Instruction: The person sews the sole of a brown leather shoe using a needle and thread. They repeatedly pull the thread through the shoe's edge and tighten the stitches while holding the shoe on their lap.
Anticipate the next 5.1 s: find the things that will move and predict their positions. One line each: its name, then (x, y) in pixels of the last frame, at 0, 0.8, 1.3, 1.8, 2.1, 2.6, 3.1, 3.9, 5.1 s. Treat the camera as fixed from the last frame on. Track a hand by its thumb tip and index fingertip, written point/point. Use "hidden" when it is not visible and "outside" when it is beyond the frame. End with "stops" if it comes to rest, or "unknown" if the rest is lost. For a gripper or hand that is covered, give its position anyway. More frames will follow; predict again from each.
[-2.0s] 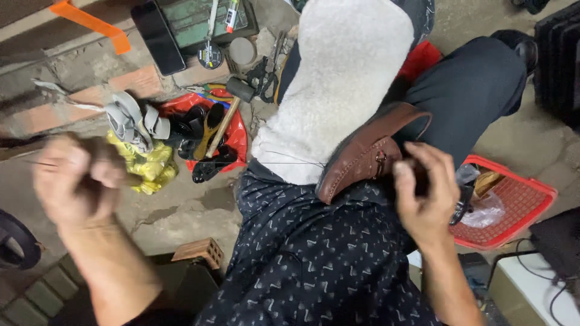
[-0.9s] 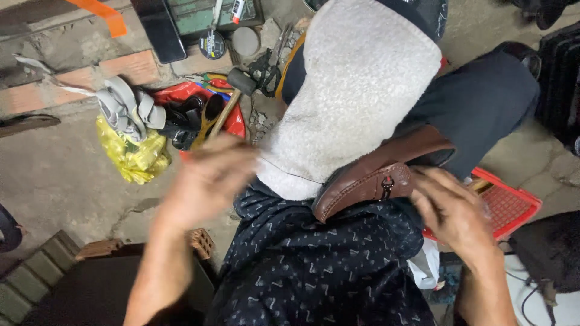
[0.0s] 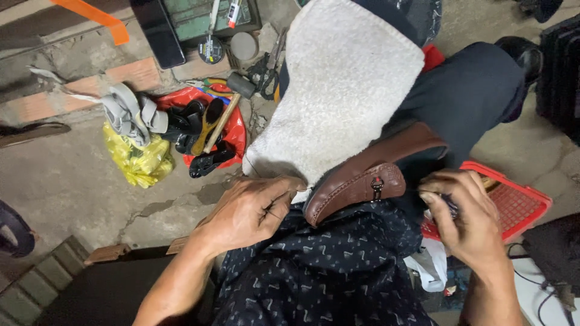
brown leather loafer: (372, 176) (374, 176) (380, 166) (370, 153) (427, 133) (427, 125) (394, 125) (393, 126) (387, 157)
wooden-handled stitching awl: hidden hidden hidden hidden hidden (297, 137) hidden hidden (284, 182)
dark sewing thread: (253, 168) (252, 164) (250, 158) (256, 148) (276, 146) (313, 142) stops
left hand: (289, 198)/(304, 186) (294, 202)/(308, 187) (295, 193)/(317, 176) (320, 192)/(308, 172) (356, 176)/(358, 144) (317, 128)/(327, 89) (299, 182)/(325, 148) (294, 175)/(331, 157) (262, 207)/(315, 190)
right hand: (426, 198)/(424, 190) (402, 179)/(406, 171) (438, 185)/(423, 186) (405, 156)/(407, 155) (449, 162)/(436, 165) (406, 143)/(401, 134) (397, 143)/(392, 134) (395, 143)/(391, 135) (365, 177)/(346, 180)

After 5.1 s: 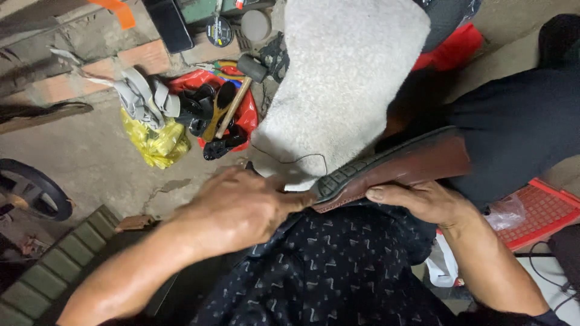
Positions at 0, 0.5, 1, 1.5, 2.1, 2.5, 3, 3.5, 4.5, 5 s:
brown leather loafer: (394, 168) (402, 162) (382, 160) (376, 163) (376, 163) (373, 161) (370, 166) (373, 160) (375, 164) (378, 162)
wooden-handled stitching awl: (283, 190) hidden hidden hidden hidden hidden hidden hidden (285, 167) (297, 167)
left hand: (259, 216)/(314, 199) (291, 218)/(327, 188) (257, 191)/(293, 188) (271, 185)/(303, 175) (280, 198)/(302, 179) (281, 182)/(304, 181) (289, 177)/(310, 179) (290, 181)/(307, 165) (305, 179)/(266, 167) (307, 179)/(284, 177)
right hand: (366, 191)/(347, 191) (361, 188)/(342, 194) (420, 196)/(408, 160) (434, 195)/(450, 182) (493, 211)/(478, 200) (372, 168)/(359, 172) (369, 175)/(361, 167) (371, 174)/(367, 168) (381, 183)/(370, 175) (381, 173)/(377, 178)

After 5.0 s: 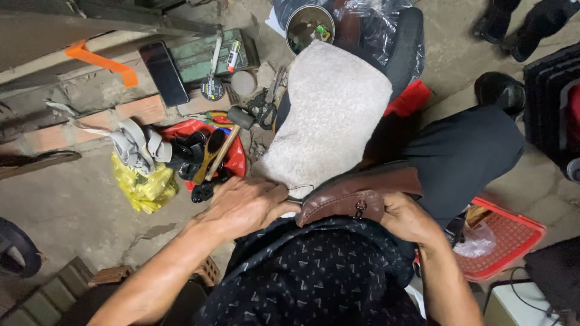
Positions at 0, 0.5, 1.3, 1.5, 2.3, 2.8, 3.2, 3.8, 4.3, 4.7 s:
brown leather loafer: (355, 194) (357, 195) (355, 192) (356, 192) (354, 187) (358, 193) (361, 191) (363, 196) (368, 195) (368, 194)
wooden-handled stitching awl: (285, 200) (268, 197) (257, 202) (276, 203) (285, 197) (256, 204) (262, 199) (259, 206) (294, 205) (292, 206)
left hand: (295, 210)/(274, 210) (277, 206)/(269, 203) (252, 216)/(255, 204) (272, 214)/(284, 208) (300, 202)/(271, 204) (251, 204)/(256, 211) (253, 204)/(249, 210) (257, 216)/(265, 208) (304, 214)/(288, 215) (302, 215)/(284, 215)
right hand: (359, 203)/(355, 208) (363, 204)/(355, 202) (361, 198)/(354, 202) (359, 202)/(355, 202) (354, 198)/(347, 195) (367, 221)/(374, 208) (297, 231)/(308, 195) (297, 231)/(311, 199) stops

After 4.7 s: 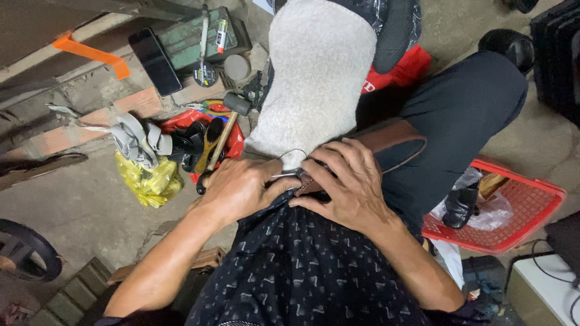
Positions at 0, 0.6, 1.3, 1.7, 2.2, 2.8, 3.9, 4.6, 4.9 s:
brown leather loafer: (361, 156) (357, 159) (357, 159) (351, 155) (346, 162) (349, 160) (358, 161) (362, 159) (362, 159)
wooden-handled stitching awl: (283, 176) (276, 185) (270, 177) (289, 190) (267, 191) (270, 184) hidden hidden hidden
dark sewing thread: (293, 150) (290, 152) (296, 150) (292, 150) (285, 153) (260, 152) (267, 154) stops
black smartphone: (155, 62) (155, 62) (155, 62) (155, 62) (155, 62) (155, 62) (147, 61) (145, 50) (145, 50)
left hand: (294, 184)/(276, 186) (276, 185)/(287, 189) (288, 186)/(301, 168) (319, 201)/(309, 161) (293, 197)/(292, 164) (287, 180)/(295, 181) (170, 95)/(153, 89) (165, 61)/(125, 51) (164, 60)/(127, 52)
right hand: (291, 198)/(302, 167) (292, 204)/(309, 157) (298, 211)/(320, 166) (376, 176)/(377, 172) (541, 174)/(530, 184) (359, 160)/(356, 158) (369, 162)/(376, 178) stops

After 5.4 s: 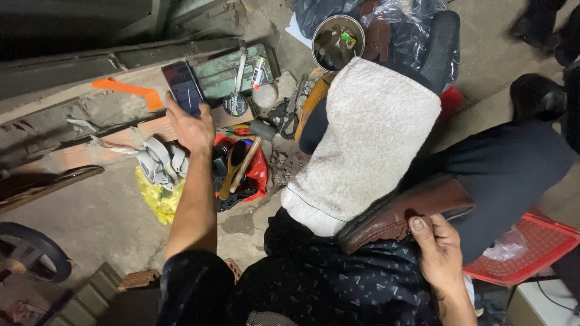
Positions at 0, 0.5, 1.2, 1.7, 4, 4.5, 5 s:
brown leather loafer: (404, 213) (403, 210) (408, 225) (404, 231) hidden hidden (424, 212)
wooden-handled stitching awl: hidden (248, 178) (334, 266) (324, 255) hidden hidden (339, 244)
left hand: (201, 103)/(164, 93) (259, 166)/(267, 164) (360, 278)/(348, 254) (345, 257)/(340, 249) unknown
right hand: (416, 220)/(418, 234) (418, 221)/(410, 218) (453, 238)/(448, 236) (447, 247)/(449, 248) unknown

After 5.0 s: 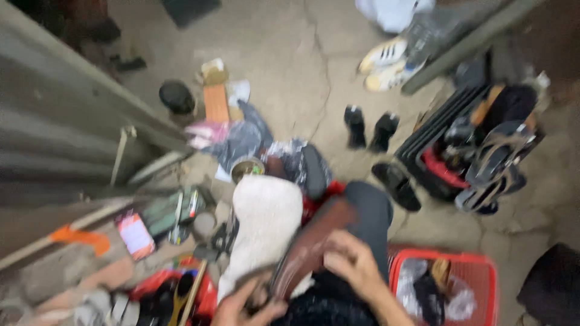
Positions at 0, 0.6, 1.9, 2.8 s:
brown leather loafer: (310, 246) (317, 228) (309, 235) (323, 254)
wooden-handled stitching awl: (257, 297) hidden (259, 276) (255, 274)
left hand: (283, 305)/(273, 272) (231, 264)/(234, 245) (251, 291)/(266, 276) (253, 262)/(255, 246)
right hand: (327, 258)/(323, 242) (297, 283)/(323, 222) (292, 288)/(306, 229) (313, 275)/(316, 245)

